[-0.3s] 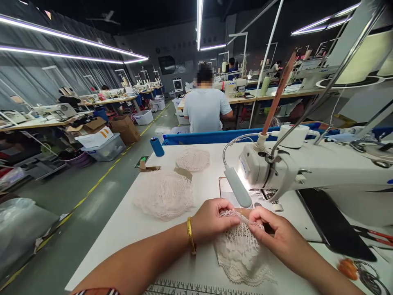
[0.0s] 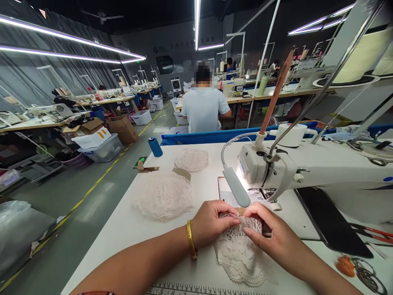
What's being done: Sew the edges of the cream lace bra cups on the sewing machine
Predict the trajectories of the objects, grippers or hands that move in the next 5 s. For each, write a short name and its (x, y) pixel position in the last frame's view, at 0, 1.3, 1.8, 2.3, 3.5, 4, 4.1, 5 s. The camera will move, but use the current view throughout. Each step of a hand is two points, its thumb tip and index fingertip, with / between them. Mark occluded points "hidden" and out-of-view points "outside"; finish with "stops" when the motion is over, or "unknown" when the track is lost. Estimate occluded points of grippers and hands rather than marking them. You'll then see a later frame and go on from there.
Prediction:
cream lace bra cup: (241, 250) (245, 257) (242, 264) (251, 279) (250, 241) (252, 240) (253, 238) (255, 209)
thin metal tweezers: (266, 229) (263, 229) (263, 235) (269, 243) hidden hidden hidden (273, 215)
left hand: (239, 222)/(239, 220) (245, 227)/(239, 224) (250, 238)/(244, 231) (256, 246)/(241, 246) (242, 222)/(240, 216) (243, 223)/(240, 216) (243, 222)/(240, 216) (234, 212)/(238, 211)
right hand: (246, 224)/(248, 226) (247, 221)/(247, 229) (251, 229)/(253, 238) (254, 234)/(262, 248) (254, 213)/(246, 212) (256, 210)/(245, 207) (256, 210)/(247, 208) (257, 207)/(254, 212)

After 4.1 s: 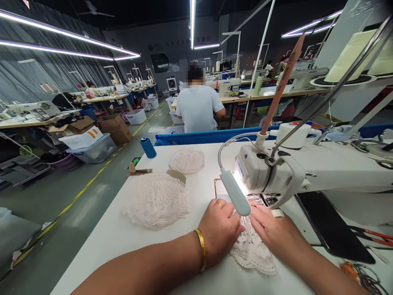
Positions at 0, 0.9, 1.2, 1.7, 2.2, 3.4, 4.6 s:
cream lace bra cup: (252, 245) (254, 214) (255, 214) (244, 230) (244, 224) (250, 205) (240, 207)
left hand: (241, 227)/(238, 221) (232, 217)/(237, 217) (236, 214)/(242, 218) (243, 236)/(243, 241) (240, 234)/(238, 240) (241, 220)/(241, 220) (233, 214)/(230, 220)
right hand: (255, 214)/(245, 212) (256, 213)/(253, 217) (259, 209)/(256, 212) (256, 231)/(247, 233) (257, 229)/(249, 233) (252, 215)/(247, 222) (255, 217)/(244, 209)

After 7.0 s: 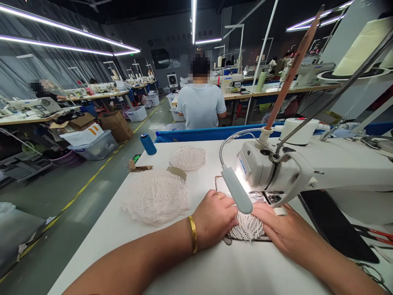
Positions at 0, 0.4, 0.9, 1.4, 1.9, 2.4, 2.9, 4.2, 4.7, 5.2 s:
cream lace bra cup: (246, 223) (244, 221) (241, 214) (236, 206) (231, 195) (227, 195) (223, 230) (225, 229) stops
left hand: (237, 221)/(231, 218) (240, 231)/(235, 235) (233, 224)/(233, 228) (229, 219)/(230, 225) (229, 205)/(226, 213) (233, 221)/(221, 212) (219, 202)/(215, 198) (228, 203)/(227, 196) stops
right hand: (267, 220)/(250, 217) (264, 227)/(246, 229) (265, 225)/(246, 225) (263, 223)/(244, 221) (262, 218)/(243, 205) (256, 223)/(237, 212) (255, 235)/(238, 236) (253, 226)/(237, 217) (251, 225)/(239, 217) (252, 225)/(241, 219)

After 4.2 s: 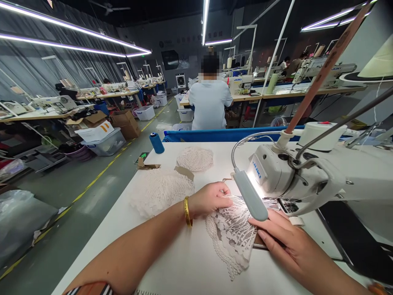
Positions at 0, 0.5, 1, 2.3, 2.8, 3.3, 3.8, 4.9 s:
cream lace bra cup: (233, 234) (235, 232) (236, 233) (257, 260) (260, 261) (261, 260) (260, 260) (294, 294)
thin metal tweezers: hidden (275, 236) (276, 235) (278, 235) (281, 234) (279, 236) (279, 236) (282, 250)
left hand: (237, 207)/(236, 199) (237, 208)/(237, 200) (239, 209)/(236, 201) (246, 226)/(245, 222) (248, 227)/(246, 227) (250, 225)/(253, 222) (248, 222)/(251, 224) outside/(269, 276)
right hand: (263, 233)/(247, 222) (261, 232)/(248, 222) (262, 231)/(250, 224) (260, 232)/(256, 225) (262, 227)/(261, 234) (263, 228)/(257, 230) (264, 230)/(256, 232) (287, 263)/(293, 280)

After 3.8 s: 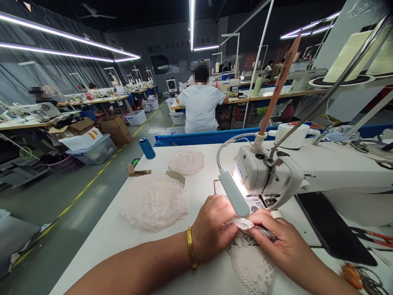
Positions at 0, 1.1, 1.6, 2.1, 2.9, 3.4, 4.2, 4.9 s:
cream lace bra cup: (249, 256) (277, 284) (258, 263) (256, 257) (261, 255) (262, 251) (258, 221) (242, 222)
thin metal tweezers: (265, 232) (266, 244) hidden hidden hidden hidden (267, 219) hidden
left hand: (236, 221)/(240, 223) (276, 288)/(255, 271) (244, 228)/(235, 233) (244, 235)/(236, 229) (244, 233)/(238, 224) (244, 228)/(237, 222) (242, 215)/(242, 217) (237, 226)/(234, 231)
right hand: (252, 227)/(245, 230) (270, 256)/(278, 272) unknown

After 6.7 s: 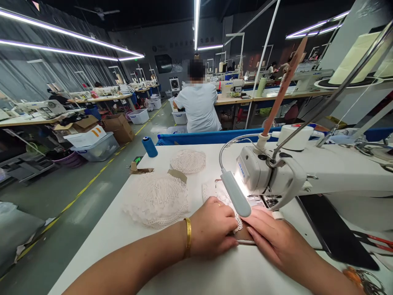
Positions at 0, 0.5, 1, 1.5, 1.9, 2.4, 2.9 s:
cream lace bra cup: (225, 202) (222, 202) (221, 199) (219, 196) (216, 191) (215, 189) (211, 177)
left hand: (234, 242)/(227, 233) (238, 236)/(231, 239) (237, 229)/(231, 231) (232, 229)/(232, 233) (232, 214)/(230, 219) (233, 213)/(227, 214) (208, 165)/(207, 167)
right hand: (254, 227)/(239, 218) (258, 229)/(249, 235) (261, 226)/(243, 220) (259, 228)/(243, 224) (258, 220)/(243, 205) (256, 220)/(242, 204) (256, 223)/(242, 213)

